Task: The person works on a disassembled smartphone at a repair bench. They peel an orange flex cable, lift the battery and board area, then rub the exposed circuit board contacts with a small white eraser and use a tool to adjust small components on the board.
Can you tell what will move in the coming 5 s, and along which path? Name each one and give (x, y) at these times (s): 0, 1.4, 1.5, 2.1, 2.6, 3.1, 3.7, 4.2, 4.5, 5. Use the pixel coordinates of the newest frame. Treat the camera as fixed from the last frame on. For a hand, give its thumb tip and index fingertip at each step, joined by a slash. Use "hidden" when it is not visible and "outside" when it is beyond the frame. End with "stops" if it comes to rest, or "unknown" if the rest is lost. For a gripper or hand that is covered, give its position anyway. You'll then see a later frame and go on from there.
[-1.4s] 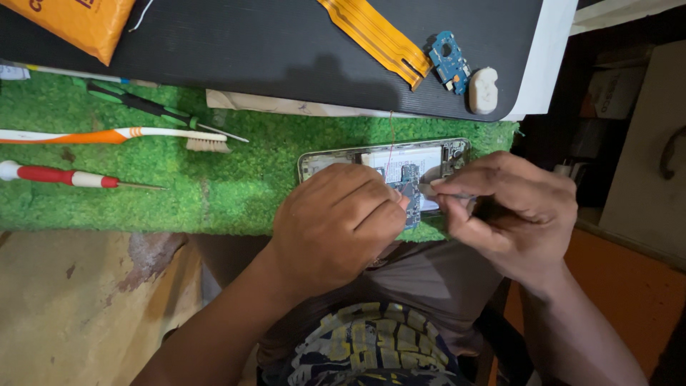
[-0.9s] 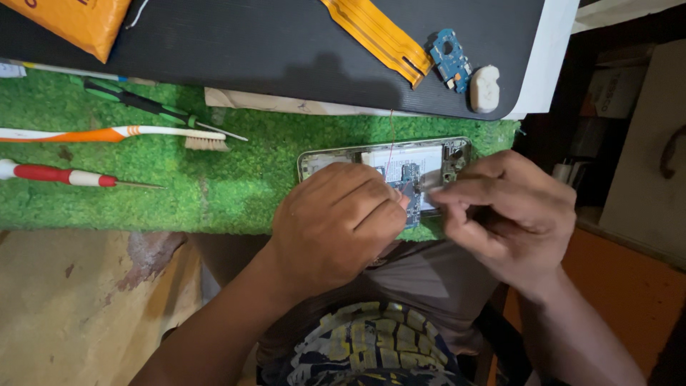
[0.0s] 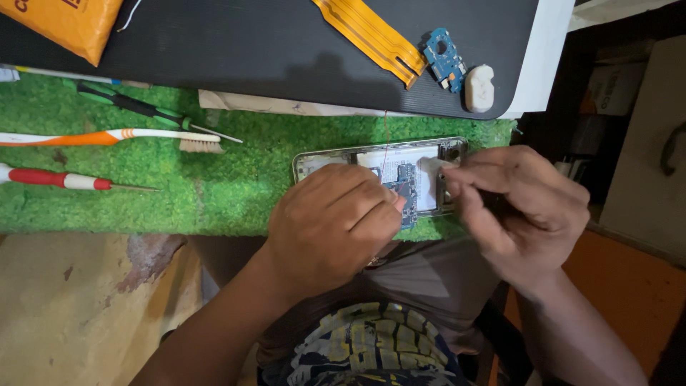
blue-handled precision knife: (459, 172) (441, 184) (441, 183) (454, 185) (453, 179) (449, 178) (451, 179) (447, 181) stops
right hand: (457, 186)/(456, 169) (440, 188)/(437, 174) (439, 190)/(441, 177) (446, 190)/(452, 176) (443, 184)/(447, 166) (443, 179)/(446, 168) (443, 178)/(444, 166) (444, 184)/(442, 175) stops

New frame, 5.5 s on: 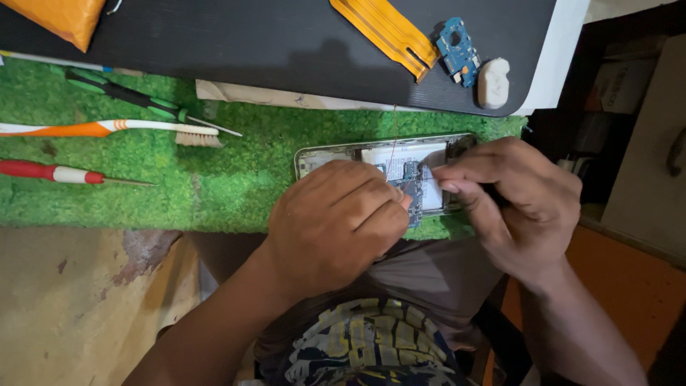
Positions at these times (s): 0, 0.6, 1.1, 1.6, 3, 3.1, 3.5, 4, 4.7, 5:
blue-handled precision knife: (450, 179) (453, 176) (454, 176) (457, 175) (479, 172) (469, 176) (457, 179) (459, 177) (454, 180) (453, 179)
right hand: (449, 180)/(449, 170) (448, 177)/(449, 166) (449, 177)/(452, 166) (448, 172)/(450, 160) (472, 170)/(474, 159) (467, 175)/(468, 160) (457, 180)/(455, 167) stops

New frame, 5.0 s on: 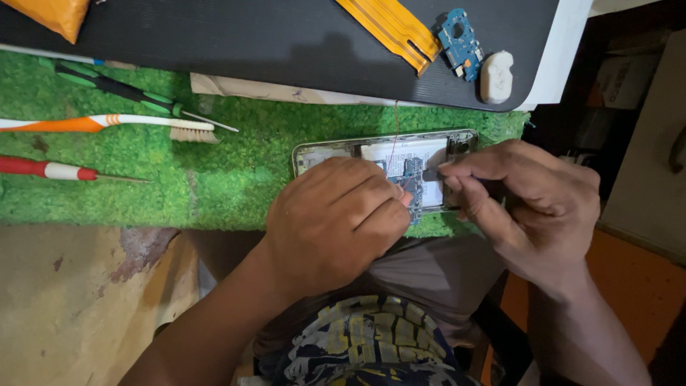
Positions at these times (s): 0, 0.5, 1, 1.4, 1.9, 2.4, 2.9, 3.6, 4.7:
blue-handled precision knife: (452, 176) (452, 178) (452, 178) (447, 179) (441, 183) (440, 182) (467, 171) (451, 199) (451, 199)
left hand: (407, 213)/(400, 208) (408, 214)/(401, 208) (407, 214)/(402, 208) (406, 215)/(402, 208) (405, 218)/(402, 208) (407, 216)/(401, 207) (407, 216)/(403, 209) (405, 226)/(393, 223) (407, 223)/(399, 221)
right hand: (459, 178)/(456, 165) (457, 178)/(454, 166) (458, 176)/(454, 166) (455, 180)/(453, 174) (453, 179)/(444, 179) (453, 183)/(452, 187) (478, 171)/(475, 163) (461, 204)/(466, 194) (455, 194)/(459, 182)

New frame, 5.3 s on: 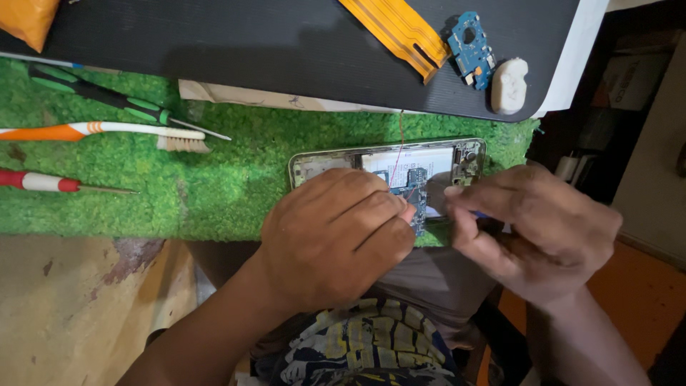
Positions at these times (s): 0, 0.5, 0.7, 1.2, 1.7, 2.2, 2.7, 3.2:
blue-handled precision knife: (459, 206) (445, 202) (444, 198) (437, 205) stops
right hand: (453, 208)/(466, 203) (442, 204)/(456, 202) (435, 217)/(448, 211) (434, 211)/(438, 220) (427, 222)/(433, 217) (425, 212)/(434, 213) (424, 213)/(436, 221) (431, 213)/(439, 217)

